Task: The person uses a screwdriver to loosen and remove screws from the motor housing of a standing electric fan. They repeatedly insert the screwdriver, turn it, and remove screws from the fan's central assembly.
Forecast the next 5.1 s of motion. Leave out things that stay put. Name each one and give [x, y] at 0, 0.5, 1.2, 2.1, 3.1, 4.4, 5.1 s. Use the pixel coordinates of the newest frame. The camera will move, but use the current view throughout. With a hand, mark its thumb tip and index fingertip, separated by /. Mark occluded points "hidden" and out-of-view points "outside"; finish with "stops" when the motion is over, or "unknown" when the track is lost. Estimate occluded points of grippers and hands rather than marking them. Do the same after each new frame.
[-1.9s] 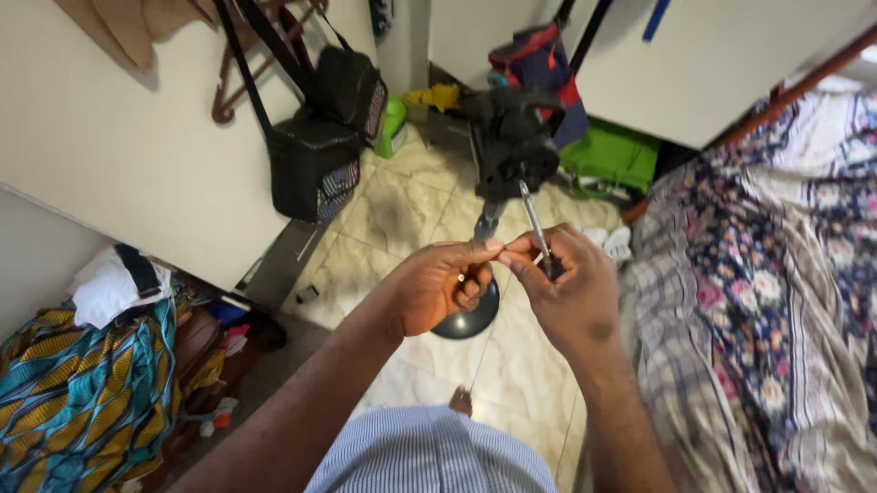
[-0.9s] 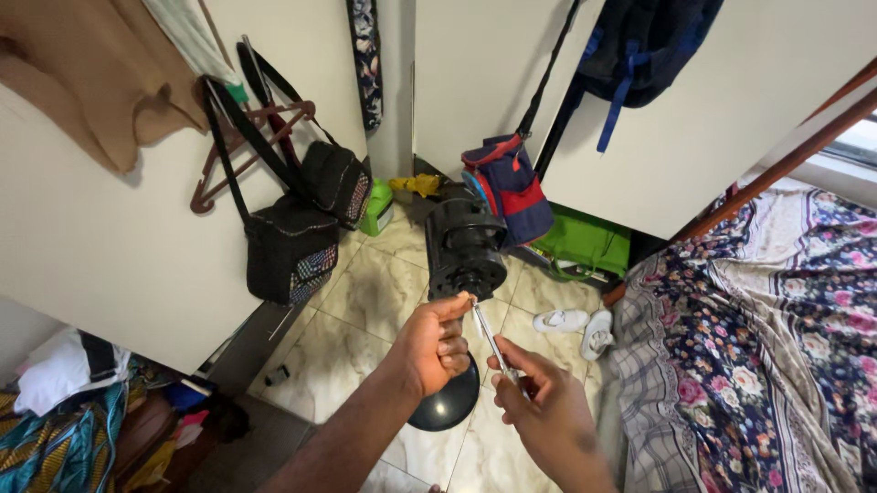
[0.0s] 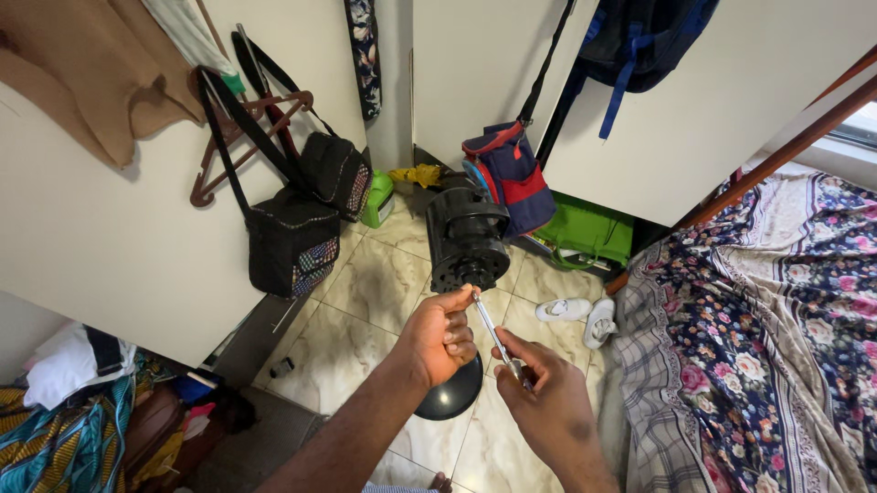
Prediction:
screwdriver with clear purple handle: [507, 357] [504, 359] [502, 345] [501, 339] [508, 341] [500, 289] [501, 282]
left hand: [464, 287]/[466, 295] [463, 290]/[468, 299] [469, 284]/[478, 287] [466, 279]/[472, 285] [464, 280]/[467, 290] [460, 288]/[464, 294] [463, 239]/[440, 201]
right hand: [501, 371]/[502, 324] [498, 374]/[498, 332] [496, 358]/[498, 318] [496, 353]/[497, 312] [500, 353]/[497, 312] [474, 295]/[477, 288] [475, 284]/[481, 277]

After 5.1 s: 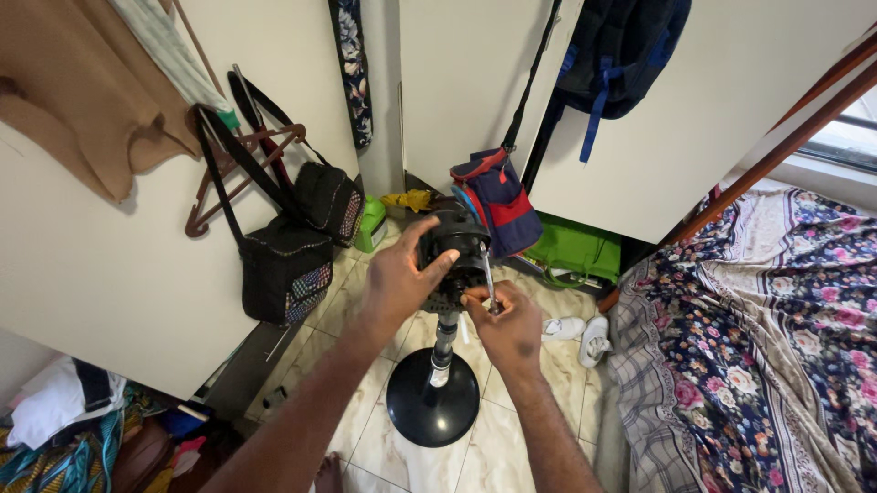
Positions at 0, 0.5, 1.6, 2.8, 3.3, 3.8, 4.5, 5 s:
screwdriver with clear purple handle: [492, 297] [501, 295] [499, 304] [506, 340] [499, 334] stops
left hand: [453, 257]/[430, 221] [463, 253]/[440, 230] [467, 267]/[434, 221] stops
right hand: [467, 301]/[473, 294] [470, 291]/[478, 289] [469, 283]/[483, 292] [500, 341]/[499, 315] [489, 335]/[493, 312] stops

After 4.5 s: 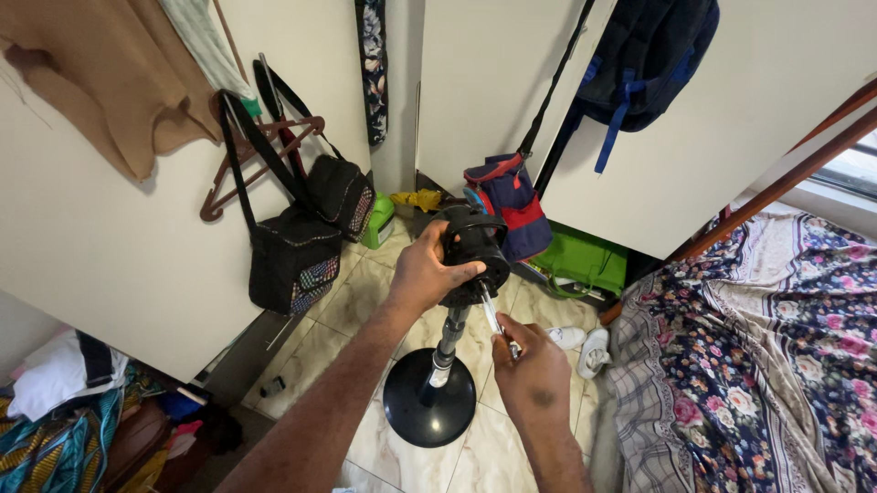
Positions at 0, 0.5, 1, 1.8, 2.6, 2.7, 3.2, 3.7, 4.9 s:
screwdriver with clear purple handle: [508, 340] [504, 340] [507, 342] [505, 347] [523, 329] [524, 327] [528, 301] [519, 317] [510, 328]
left hand: [481, 270]/[453, 230] [478, 270]/[454, 232] [479, 270]/[453, 233] [477, 271]/[457, 231] [482, 264]/[463, 226] [476, 263]/[450, 224] [478, 256]/[452, 222] [477, 255]/[456, 221] [515, 322]/[508, 341]
right hand: [498, 338]/[503, 317] [493, 341]/[501, 319] [494, 341]/[501, 318] [488, 358]/[491, 313] [539, 341]/[541, 335] [539, 326]/[544, 321] [533, 320]/[562, 299] [533, 328]/[549, 332] [522, 362]/[541, 363]

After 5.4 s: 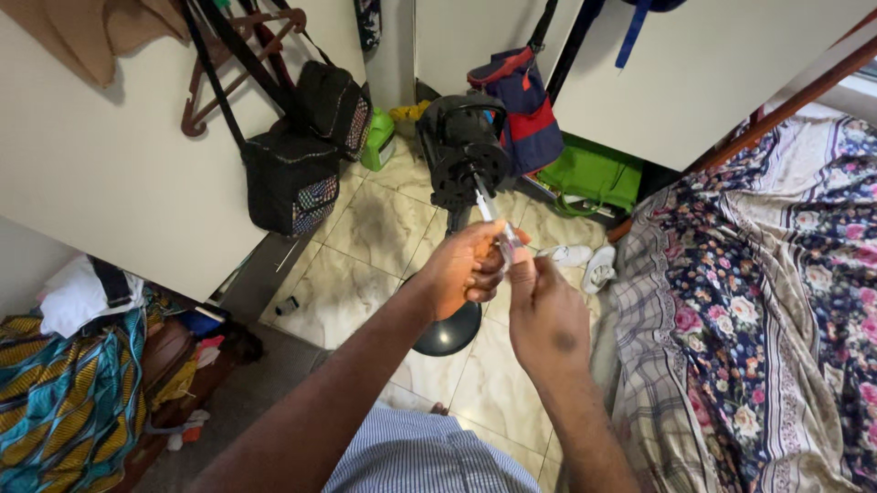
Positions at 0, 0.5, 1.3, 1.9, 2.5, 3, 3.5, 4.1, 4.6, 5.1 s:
screwdriver with clear purple handle: [503, 233] [498, 233] [499, 229] [490, 235] [491, 244] [495, 246] [492, 251] [486, 261] [501, 255] [498, 241]
left hand: [504, 223]/[501, 252] [507, 223]/[503, 245] [503, 223]/[508, 248] [499, 227]/[500, 245] [500, 234]/[502, 255] [495, 230]/[498, 259] [494, 239]/[509, 259] [495, 249]/[494, 266] [505, 240]/[505, 264] [504, 235]/[505, 258]
right hand: [517, 256]/[523, 274] [514, 260]/[529, 263] [505, 259]/[521, 260] [490, 271]/[516, 254] [493, 285]/[519, 273] [494, 279]/[517, 277] [508, 272]/[495, 289] [466, 293]/[507, 280] [499, 287]/[522, 274] [502, 272]/[527, 269]

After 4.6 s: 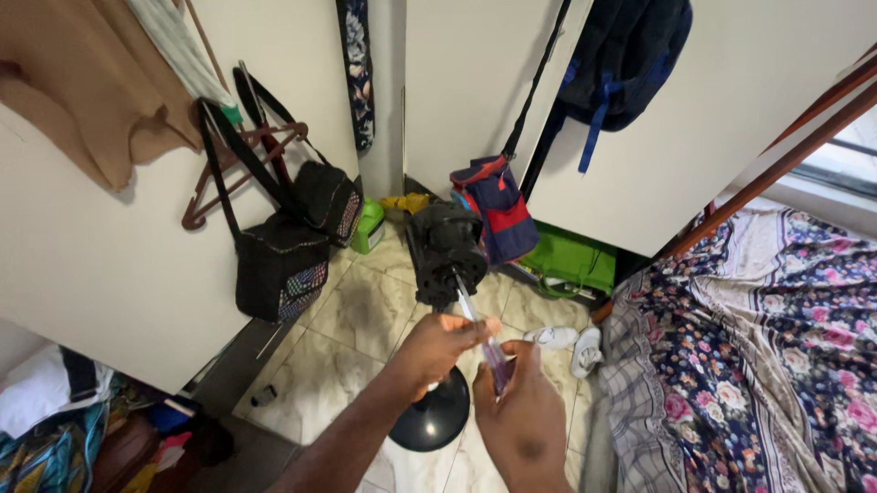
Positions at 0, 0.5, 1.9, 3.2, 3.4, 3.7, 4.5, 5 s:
screwdriver with clear purple handle: [486, 338] [483, 325] [480, 336] [493, 352] [497, 355] [501, 361] [464, 351] [448, 368]
left hand: [490, 324]/[491, 347] [488, 320]/[491, 341] [484, 334]/[494, 346] [484, 328]/[476, 339] [482, 330]/[476, 338] [474, 328]/[472, 337] [430, 327]/[469, 329] [428, 329]/[471, 335]
right hand: [486, 371]/[507, 358] [488, 356]/[512, 352] [494, 354]/[484, 368] [511, 359]/[490, 385] [517, 367]/[493, 389] [521, 371]/[500, 394] [464, 385]/[474, 383] [460, 390]/[459, 375]

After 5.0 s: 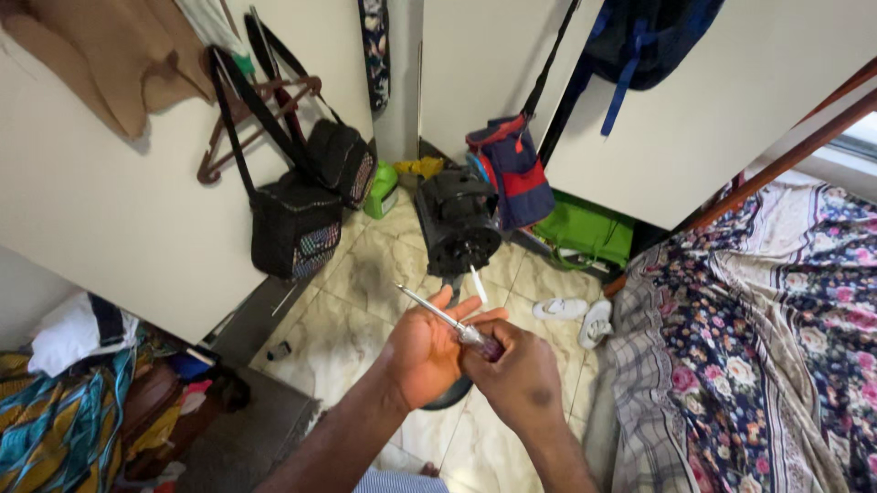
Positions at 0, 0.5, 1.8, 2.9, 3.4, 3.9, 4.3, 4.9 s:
screwdriver with clear purple handle: [460, 329] [500, 302] [526, 280] [486, 215] [486, 215] [487, 215] [504, 204] [504, 205]
left hand: [441, 290]/[484, 299] [473, 321]/[485, 328] [455, 251]/[446, 241] [451, 186]/[448, 172] [455, 186]/[449, 180] stops
right hand: [472, 350]/[471, 337] [490, 323]/[488, 325] [506, 304]/[509, 301] [471, 234]/[475, 235] [472, 234]/[477, 236] [472, 235]/[477, 237] [472, 230]/[494, 234] [469, 237]/[494, 236]

